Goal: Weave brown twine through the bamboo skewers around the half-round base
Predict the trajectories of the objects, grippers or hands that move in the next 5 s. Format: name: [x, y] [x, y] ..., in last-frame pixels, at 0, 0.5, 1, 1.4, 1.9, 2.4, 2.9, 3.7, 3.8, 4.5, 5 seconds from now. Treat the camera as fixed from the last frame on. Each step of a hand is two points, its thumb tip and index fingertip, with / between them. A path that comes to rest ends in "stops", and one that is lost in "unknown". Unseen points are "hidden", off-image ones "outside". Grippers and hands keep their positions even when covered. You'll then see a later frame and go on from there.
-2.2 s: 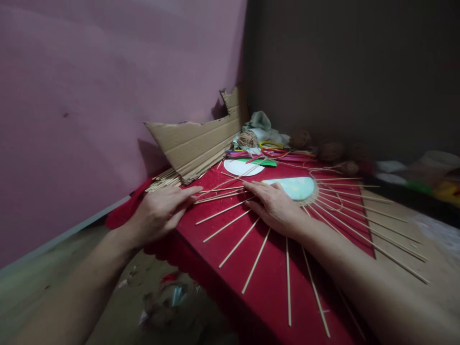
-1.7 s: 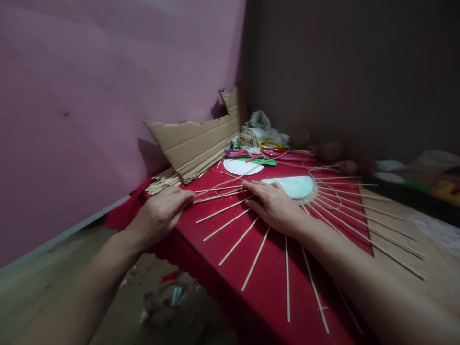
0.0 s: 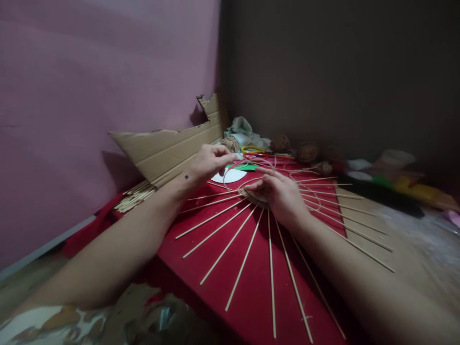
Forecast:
half-round base with bamboo skewers: [264, 195] [270, 192] [271, 191] [271, 191] [271, 190] [272, 189] [272, 190] [273, 188] [273, 187] [272, 190] [271, 192]
brown twine strand: [243, 163] [298, 178] [292, 177] [287, 176] [287, 178] [260, 203] [259, 205] [257, 205] [258, 204] [244, 206] [239, 206]
left hand: [239, 158]/[234, 166] [243, 196]/[242, 190] [241, 195]/[242, 190] [240, 195]/[243, 191] [242, 194]/[246, 189] [252, 201]/[251, 202] [251, 201]/[251, 203] [250, 195]/[254, 196] [249, 193]/[253, 193] [250, 199]/[249, 197] [248, 200]/[251, 198]
right hand: [263, 177]/[254, 169] [317, 160]/[314, 157] unknown

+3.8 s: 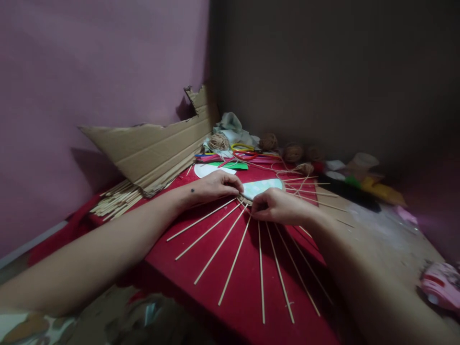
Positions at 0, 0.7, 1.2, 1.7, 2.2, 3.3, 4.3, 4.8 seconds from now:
brown twine strand: [247, 204] [234, 208] [230, 207] [226, 204] [225, 213] [279, 197] [266, 199] [265, 198]
right hand: [256, 216]/[254, 220] [232, 230]/[231, 239] [185, 259]/[189, 263] [176, 264]/[179, 265] [169, 294]/[179, 269] [294, 196]/[298, 200] [269, 205]/[267, 211] [269, 205]/[266, 210]

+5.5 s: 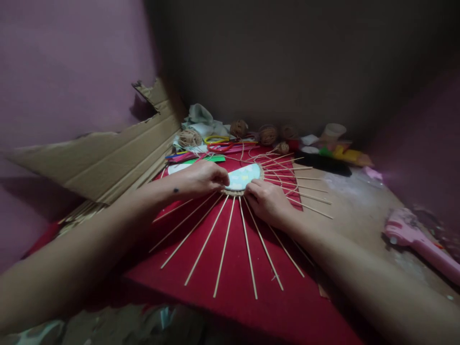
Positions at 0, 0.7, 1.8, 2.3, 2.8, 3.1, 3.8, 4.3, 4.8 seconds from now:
brown twine strand: [244, 190] [240, 205] [241, 222] [239, 223] [241, 228] [240, 229] [239, 228] [272, 182] [274, 182]
left hand: [223, 188]/[227, 191] [228, 194]/[232, 195] [228, 196]/[232, 195] [232, 195]/[237, 200] [235, 198]/[244, 202] [236, 197]/[241, 202] [232, 197]/[232, 202] [227, 198]/[238, 199] [238, 194]/[240, 194]
right hand: [248, 193]/[247, 197] [245, 220]/[243, 225] [211, 321]/[217, 324] [203, 335]/[215, 328] [202, 341]/[218, 343] outside/[220, 340] [260, 258]/[257, 270] [296, 182]/[294, 186] [293, 185]/[292, 190]

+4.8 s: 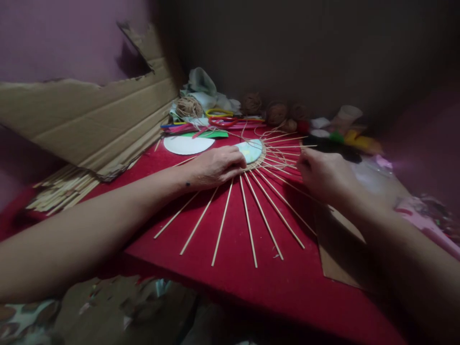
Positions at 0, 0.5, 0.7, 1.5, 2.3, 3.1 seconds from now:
brown twine strand: [280, 162] [265, 161] [267, 164] [287, 185] [292, 178] [288, 149]
left hand: [242, 170]/[243, 171] [244, 169]/[241, 174] [244, 169]/[241, 174] [251, 174]/[246, 179] [251, 177]/[247, 182] [249, 179]/[248, 181]
right hand: [302, 166]/[300, 171] [277, 181]/[272, 174] [274, 178]/[271, 184] [287, 268]/[288, 285] [308, 277]/[314, 291] [315, 138]/[310, 139]

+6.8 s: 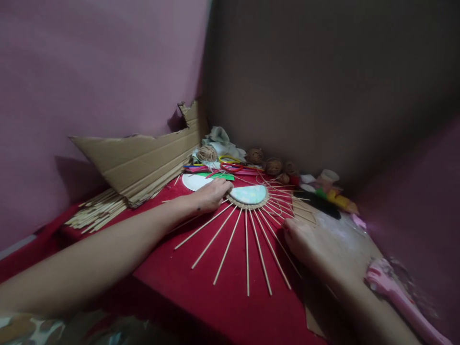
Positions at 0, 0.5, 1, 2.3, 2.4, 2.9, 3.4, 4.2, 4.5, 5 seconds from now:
half-round base with bamboo skewers: [248, 195] [239, 195] [238, 192] [254, 204] stops
brown twine strand: [280, 203] [289, 217] [310, 216] [274, 197] [274, 198] [278, 203] [281, 215] [284, 235] [285, 237] [288, 238]
left hand: [224, 195]/[231, 194] [221, 191]/[224, 191] [221, 192]/[227, 186] [244, 214]/[248, 198] [244, 215]/[248, 198] [251, 219]/[250, 196] stops
right hand: [292, 230]/[288, 241] [279, 241]/[271, 241] [281, 250]/[272, 248] [267, 217]/[264, 221] [268, 218]/[265, 219] [267, 226]/[264, 229] [260, 259]/[258, 270] outside outside/[259, 335] outside/[260, 324]

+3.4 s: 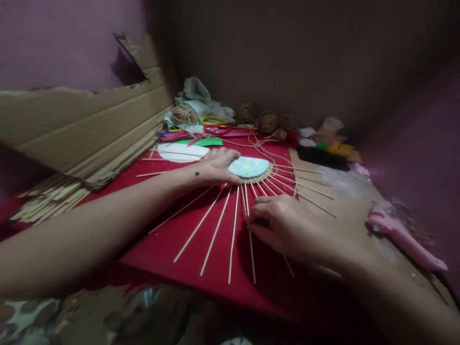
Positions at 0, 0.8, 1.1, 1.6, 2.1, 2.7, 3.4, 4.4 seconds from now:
brown twine strand: [277, 172] [281, 195] [282, 196] [286, 197] [287, 200] [290, 200] [288, 171] [277, 163]
left hand: [242, 183]/[239, 158] [242, 183]/[240, 158] [242, 183]/[239, 158] [242, 183]/[242, 159] [251, 200]/[254, 198] [251, 202]/[245, 210] [244, 199]/[252, 189] [246, 199]/[256, 190]
right hand: [255, 223]/[254, 234] [282, 316]/[265, 309] [285, 317]/[259, 293] [288, 318]/[259, 283] [287, 319]/[259, 284] [292, 318]/[263, 284] [314, 166]/[309, 164] [290, 186]/[286, 192]

